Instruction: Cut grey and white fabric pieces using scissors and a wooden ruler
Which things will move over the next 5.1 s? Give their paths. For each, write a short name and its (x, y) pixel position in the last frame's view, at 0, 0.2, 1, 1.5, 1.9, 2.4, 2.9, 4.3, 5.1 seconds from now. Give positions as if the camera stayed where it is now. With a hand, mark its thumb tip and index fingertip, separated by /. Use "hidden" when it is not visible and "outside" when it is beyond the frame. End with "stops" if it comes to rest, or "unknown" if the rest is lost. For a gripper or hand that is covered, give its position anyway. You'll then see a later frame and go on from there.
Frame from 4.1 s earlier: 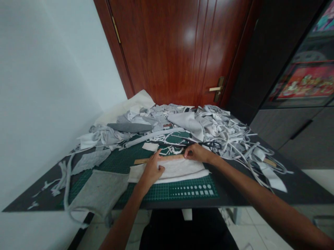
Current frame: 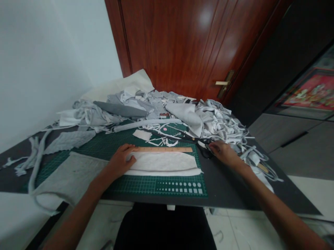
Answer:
wooden ruler: (159, 149) (159, 149) (160, 149) (160, 149) (154, 150) (154, 149) (149, 149) (144, 148) (153, 148)
black scissors: (198, 142) (199, 141) (200, 141) (218, 144) (184, 149) (185, 147) (184, 149) (189, 141) (202, 141)
left hand: (134, 156)/(137, 149) (133, 155)/(138, 150) (136, 153)/(139, 150) (139, 153)/(147, 148) (170, 150)/(173, 149) (174, 151)/(176, 149) (171, 148)/(175, 146) (164, 148)/(161, 147) (167, 149)/(165, 154)
right hand: (211, 146)/(209, 148) (205, 149)/(203, 148) (206, 151)/(205, 142) (222, 155)/(223, 152) (189, 159)/(191, 153) (193, 154)/(192, 153) (196, 157)/(191, 153) (193, 152)/(193, 150) (211, 152)/(207, 147)

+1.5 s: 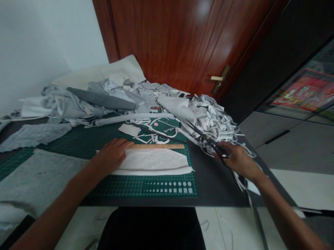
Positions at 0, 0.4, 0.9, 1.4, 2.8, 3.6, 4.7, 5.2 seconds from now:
wooden ruler: (149, 147) (141, 148) (142, 147) (136, 147) (131, 145) (140, 146) (136, 146) (134, 146)
black scissors: (211, 142) (175, 147) (176, 145) (174, 146) (178, 138) (192, 138) (190, 142) (190, 142)
long white fabric piece: (149, 161) (149, 161) (149, 161) (149, 161) (149, 161) (149, 161) (137, 172) (131, 174)
left hand: (124, 151)/(134, 145) (160, 148)/(164, 147) (164, 149)/(167, 146) (161, 146)/(166, 144) (153, 145)/(150, 144) (156, 147)/(154, 152) (147, 169)/(156, 171) (138, 181)/(147, 176)
right hand: (214, 153)/(215, 151) (180, 158)/(182, 151) (184, 152)/(183, 151) (187, 155)/(183, 151) (184, 149)/(184, 148) (202, 150)/(199, 144) (188, 147)/(183, 145) (150, 150)/(149, 147)

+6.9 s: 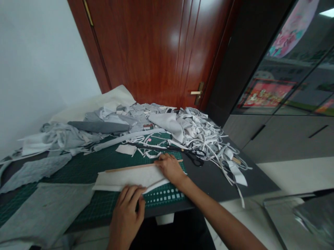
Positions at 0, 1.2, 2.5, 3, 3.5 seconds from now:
wooden ruler: (145, 166) (146, 161) (147, 159) (152, 162) (157, 166)
long white fabric piece: (140, 178) (146, 173) (150, 178) stops
left hand: (141, 196)/(147, 191) (148, 175)/(147, 180) (148, 159)/(150, 159) (151, 162)/(153, 163) (156, 165)/(157, 168)
right hand: (157, 165)/(154, 166) (158, 159)/(151, 158) (168, 155)/(164, 156) (173, 161)/(166, 160) (184, 158)/(180, 157)

